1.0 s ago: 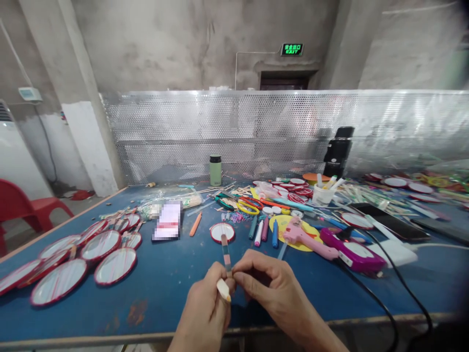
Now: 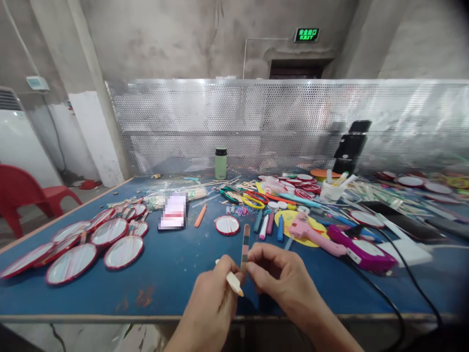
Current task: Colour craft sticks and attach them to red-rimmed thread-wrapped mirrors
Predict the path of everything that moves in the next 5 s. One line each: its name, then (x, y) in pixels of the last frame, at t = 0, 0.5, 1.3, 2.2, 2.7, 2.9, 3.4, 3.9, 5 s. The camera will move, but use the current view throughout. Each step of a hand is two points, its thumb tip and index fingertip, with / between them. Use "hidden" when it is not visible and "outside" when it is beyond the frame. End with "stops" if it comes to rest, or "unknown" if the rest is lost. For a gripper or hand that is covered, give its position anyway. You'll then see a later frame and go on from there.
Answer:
right hand: (242, 266)/(247, 272) (243, 261)/(245, 268) (240, 261)/(244, 274) (254, 261)/(264, 276) (252, 280)/(252, 256) (250, 278)/(250, 250) (252, 287)/(242, 232) (250, 272)/(241, 226) (261, 266)/(266, 270)

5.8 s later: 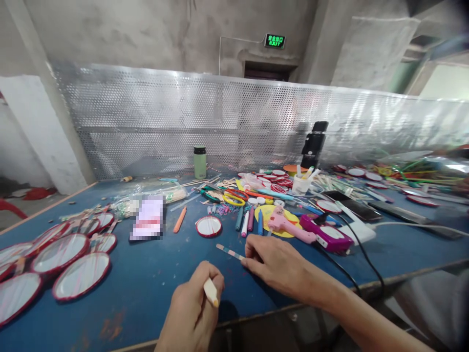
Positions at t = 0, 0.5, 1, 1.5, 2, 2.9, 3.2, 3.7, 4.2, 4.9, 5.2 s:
striped wooden craft stick: (231, 253) (232, 254) (223, 248) (215, 253) stops
white marker with orange tip: (210, 290) (210, 291) (204, 282) (206, 281) (207, 284) stops
purple-pink marker: (251, 220) (251, 220) (251, 220) (251, 220) (250, 222) (271, 203) (261, 225) (256, 246) (254, 247) (257, 247) (252, 247)
left hand: (223, 274)/(217, 299) (225, 275)/(217, 301) (223, 265)/(220, 292) (220, 265)/(213, 295) (221, 267)/(213, 296) (218, 264)/(214, 290) (216, 264)/(215, 287) (219, 267)/(216, 288) (216, 268)/(216, 288) stops
right hand: (245, 259)/(250, 262) (250, 262)/(252, 265) (218, 274)/(225, 281) (233, 267)/(237, 277) (249, 217)/(251, 223) (264, 200)/(257, 202) (247, 218)/(247, 219) (243, 238)/(230, 239) stops

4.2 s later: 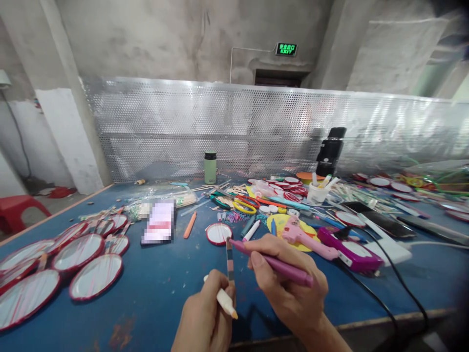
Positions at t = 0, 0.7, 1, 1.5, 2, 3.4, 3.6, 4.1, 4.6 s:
right hand: (255, 251)/(243, 251) (258, 251)/(246, 250) (257, 253)/(244, 252) (257, 253)/(245, 254) (261, 253)/(248, 252) (259, 251)/(248, 251) (262, 250)/(251, 251) (260, 253)/(250, 252) (266, 255)/(252, 254)

